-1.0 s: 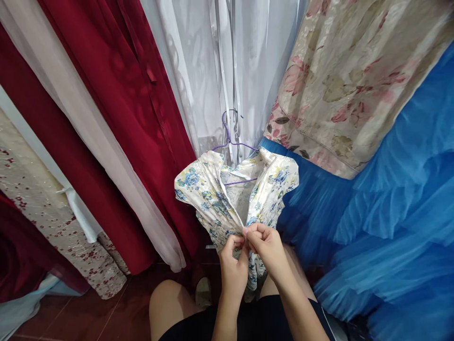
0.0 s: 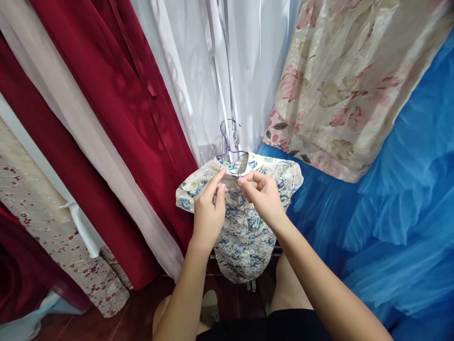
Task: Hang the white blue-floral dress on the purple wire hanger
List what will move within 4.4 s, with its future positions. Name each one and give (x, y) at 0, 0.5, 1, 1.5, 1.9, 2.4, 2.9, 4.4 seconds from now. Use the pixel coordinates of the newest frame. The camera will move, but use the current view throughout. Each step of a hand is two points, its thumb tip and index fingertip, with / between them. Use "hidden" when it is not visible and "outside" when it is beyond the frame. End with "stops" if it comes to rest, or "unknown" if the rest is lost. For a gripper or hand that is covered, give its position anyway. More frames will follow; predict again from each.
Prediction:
white blue-floral dress: (240, 218) (245, 214) (243, 206) (259, 212) (266, 215) (269, 260) (272, 294) (236, 219)
left hand: (227, 190)/(231, 179) (235, 177)/(241, 178) (173, 174)/(175, 176) (207, 209)/(208, 209) (244, 222)/(244, 224) (266, 223)/(269, 225) (260, 257)/(267, 253) (184, 191)/(193, 185)
right hand: (239, 179)/(244, 186) (242, 180)/(248, 187) (243, 202)/(249, 208) (269, 215)/(271, 223) (284, 229)/(289, 239) (277, 235)/(265, 229) unknown

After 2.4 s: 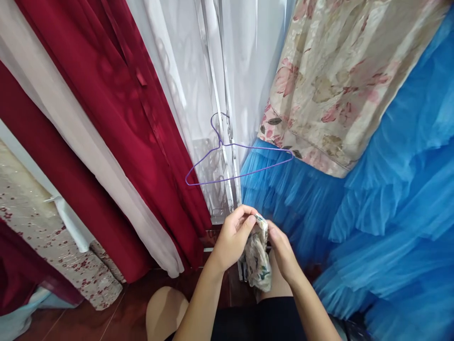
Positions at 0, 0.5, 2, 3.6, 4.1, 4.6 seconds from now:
white blue-floral dress: (258, 251) (260, 283) (228, 213) (239, 214) (238, 218) (247, 206)
purple wire hanger: (228, 159) (228, 159) (228, 159) (228, 159) (228, 159) (225, 137)
left hand: (256, 216)/(259, 218) (250, 249)/(256, 245) (176, 185)/(185, 180) (187, 151)/(195, 159) (195, 156)/(199, 157) (204, 155)/(204, 154)

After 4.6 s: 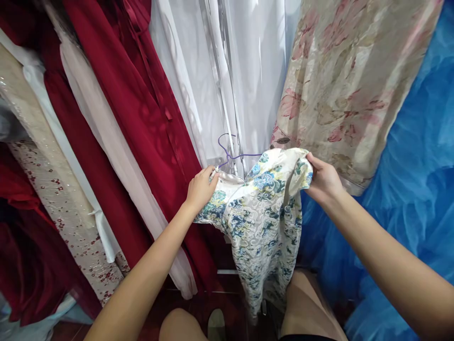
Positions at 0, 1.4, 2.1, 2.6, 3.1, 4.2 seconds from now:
white blue-floral dress: (259, 223) (251, 239) (241, 242) (248, 248) (252, 239) (248, 241)
purple wire hanger: (236, 163) (261, 168) (240, 176) (241, 181) stops
right hand: (305, 148)/(283, 151) (293, 198)/(300, 177) (277, 192)/(283, 169) (284, 198)/(288, 179) (256, 237)/(261, 245) (265, 250)/(275, 267)

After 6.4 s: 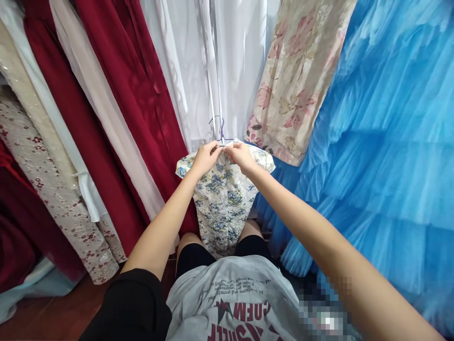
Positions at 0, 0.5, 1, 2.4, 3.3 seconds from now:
white blue-floral dress: (224, 197) (225, 186) (235, 195) (219, 204) (208, 201)
left hand: (222, 148)/(221, 152) (189, 137)/(189, 142) (199, 176)/(200, 182) (188, 187)/(188, 187) (175, 161)/(173, 161)
right hand: (225, 150)/(231, 153) (229, 168)/(234, 172) (237, 185)/(243, 190) (239, 174)/(236, 160) (231, 176)/(229, 174)

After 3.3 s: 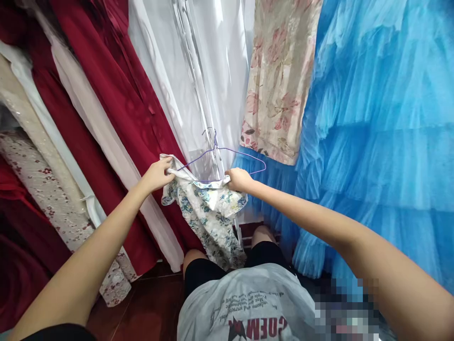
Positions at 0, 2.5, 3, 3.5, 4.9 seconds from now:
white blue-floral dress: (209, 210) hidden (219, 213) (222, 208) (218, 198)
purple wire hanger: (219, 161) hidden hidden (199, 165) (199, 165)
right hand: (230, 183)/(227, 182) (227, 217)/(213, 181) (237, 204)/(231, 200) (230, 214)/(230, 209) (216, 156)/(216, 158)

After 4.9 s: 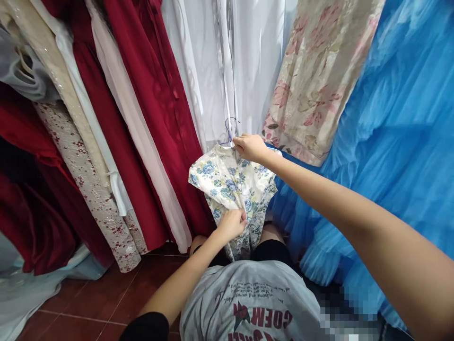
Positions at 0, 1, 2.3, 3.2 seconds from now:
white blue-floral dress: (234, 189) (233, 190) (260, 224) (235, 204)
left hand: (246, 219)/(245, 218) (185, 161)/(188, 164) (243, 214)/(233, 215) (212, 181)/(208, 187)
right hand: (237, 147)/(237, 149) (231, 185)/(233, 187) (276, 202)/(267, 195) (245, 152)/(250, 155)

